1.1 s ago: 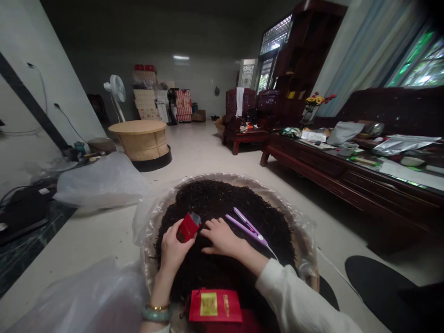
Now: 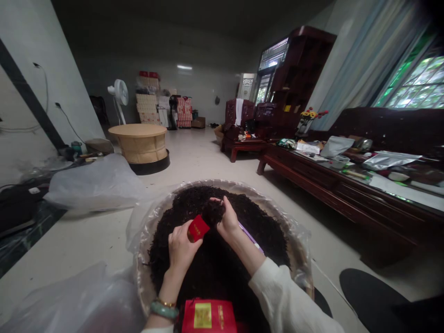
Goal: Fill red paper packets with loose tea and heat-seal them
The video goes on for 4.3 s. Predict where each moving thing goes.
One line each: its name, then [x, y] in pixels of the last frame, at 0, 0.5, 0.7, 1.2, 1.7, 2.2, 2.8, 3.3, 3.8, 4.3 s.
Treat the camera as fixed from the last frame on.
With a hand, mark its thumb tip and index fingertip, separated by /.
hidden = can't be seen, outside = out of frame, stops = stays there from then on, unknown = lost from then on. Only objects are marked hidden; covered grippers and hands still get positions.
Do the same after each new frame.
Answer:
red paper packet with gold label: [198, 228] [201, 228] [201, 229] [201, 228] [204, 230] [200, 229] [198, 231] [199, 235] [188, 236] [187, 240]
left hand: [195, 236]/[193, 221] [199, 234]/[196, 222] [201, 234]/[197, 222] [201, 230]/[196, 220] [203, 236]/[199, 224] [202, 233]/[192, 224] [202, 236]/[193, 223] [207, 243]/[199, 227] [190, 231]/[182, 218] [183, 236]/[182, 228]
right hand: [223, 196]/[212, 199] [207, 207]/[200, 203] [215, 200]/[207, 197] [202, 230]/[199, 211] [209, 221]/[206, 209] [201, 224]/[204, 221] [198, 223]/[204, 227] [196, 234]/[201, 234] [203, 265]/[197, 238] [215, 255]/[210, 248]

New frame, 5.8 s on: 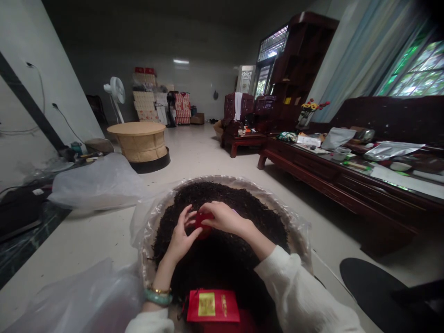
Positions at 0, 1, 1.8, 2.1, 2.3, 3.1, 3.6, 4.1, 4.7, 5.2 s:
red paper packet with gold label: [203, 224] [208, 238] [205, 245] [207, 250] [207, 255] [208, 250] [204, 245] [209, 248] [211, 252] [211, 257]
purple heat-sealing iron: [245, 224] [245, 224] [245, 224] [245, 224] [245, 224] [245, 224] [242, 222] [227, 227] [221, 227] [223, 229]
left hand: [200, 227]/[194, 207] [215, 243]/[211, 232] [213, 245]/[208, 234] [216, 241]/[213, 240] [218, 247]/[214, 240] [219, 241]/[213, 237] [214, 236]/[210, 231] [219, 242]/[217, 238] [214, 236]/[213, 231] [208, 227]/[209, 224]
right hand: [203, 223]/[199, 215] [204, 216]/[207, 223] [205, 222]/[203, 224] [195, 232]/[203, 228] [193, 233]/[206, 234] [210, 214]/[218, 216] [231, 220]/[231, 211] [214, 237]/[207, 223] [209, 231]/[203, 230] [209, 232]/[202, 228]

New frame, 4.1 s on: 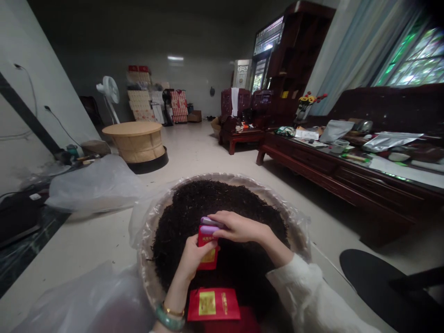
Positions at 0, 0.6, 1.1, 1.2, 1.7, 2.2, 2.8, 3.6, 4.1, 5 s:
red paper packet with gold label: [208, 247] [210, 251] [210, 257] [210, 257] [209, 258] [209, 254] [211, 256] [212, 261] [210, 259] [211, 267]
purple heat-sealing iron: [221, 228] [216, 228] [219, 230] [219, 230] [219, 230] [221, 225] [221, 229] [221, 232] [222, 230] [243, 231]
left hand: [218, 241]/[215, 236] [212, 235]/[212, 230] [206, 226]/[207, 223] [206, 226]/[207, 223] [206, 226]/[207, 223] [201, 225]/[214, 233] [199, 224]/[216, 232] [220, 238]/[218, 237] [207, 227]/[217, 237] [204, 228]/[222, 245]
right hand: [212, 236]/[205, 222] [207, 230]/[201, 229] [207, 231]/[200, 227] [206, 232]/[201, 228] [207, 232]/[201, 229] [211, 226]/[205, 223] [208, 229]/[207, 233] [208, 232]/[209, 237] [212, 227]/[207, 229] [207, 233]/[218, 241]

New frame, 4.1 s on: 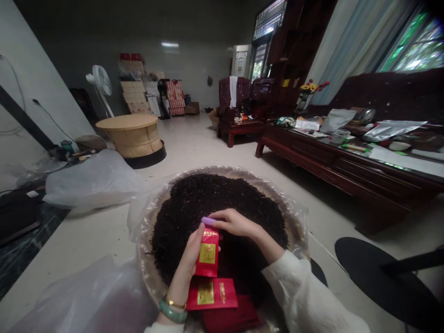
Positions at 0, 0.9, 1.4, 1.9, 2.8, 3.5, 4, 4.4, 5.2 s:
red paper packet with gold label: [212, 293] [212, 293] [212, 293] [212, 278] [211, 255] [215, 267] [205, 270] [208, 264] [204, 265]
purple heat-sealing iron: [219, 224] [240, 224] stops
left hand: [204, 221]/[215, 230] [201, 222]/[220, 238] [192, 221]/[213, 229] unknown
right hand: [209, 221]/[205, 223] [204, 227]/[215, 235] [210, 220]/[219, 227] [170, 257]/[179, 268] [228, 241]/[213, 233] [221, 246]/[215, 238] [217, 257]/[214, 263] [206, 263]/[209, 276] [201, 263]/[208, 279]

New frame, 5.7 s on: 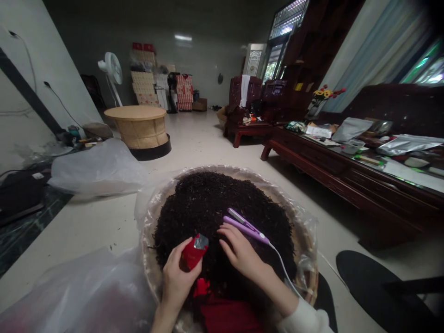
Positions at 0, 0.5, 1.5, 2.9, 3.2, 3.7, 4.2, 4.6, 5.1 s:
red paper packet with gold label: [194, 253] [191, 254] [195, 251] [212, 239] [211, 238] [213, 241] [215, 251] [209, 249] [203, 254]
left hand: [196, 255]/[191, 239] [194, 256]/[187, 240] [198, 254]/[191, 238] [212, 243]/[206, 227] [212, 242]/[205, 226] [218, 244]/[207, 226] [217, 261]/[214, 245] [214, 253]/[206, 233] [205, 256]/[196, 238]
right hand: [221, 239]/[216, 232] [199, 263]/[198, 233] [226, 210]/[223, 213] [236, 205]/[214, 208] [234, 214]/[212, 207] [213, 237]/[217, 242] [217, 231]/[221, 239] [212, 242]/[209, 246] [215, 243]/[207, 224]

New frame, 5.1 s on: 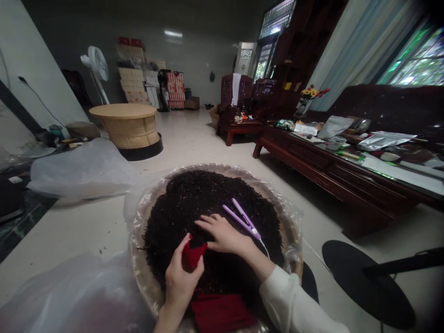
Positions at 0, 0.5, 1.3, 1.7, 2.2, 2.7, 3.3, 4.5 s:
red paper packet with gold label: [194, 253] [192, 254] [197, 250] [196, 252] [198, 250] [198, 250] [200, 251] [199, 263]
left hand: [196, 254]/[187, 236] [196, 254]/[186, 236] [200, 251]/[191, 231] [200, 251]/[189, 233] [200, 250]/[191, 232] [202, 249]/[191, 232] [208, 254]/[204, 245] unknown
right hand: [206, 241]/[198, 222] [215, 228]/[210, 223] [207, 232]/[203, 230] [213, 233]/[206, 221] [215, 230]/[206, 222] [210, 226]/[208, 223] [205, 240]/[207, 240] [205, 284]/[204, 263]

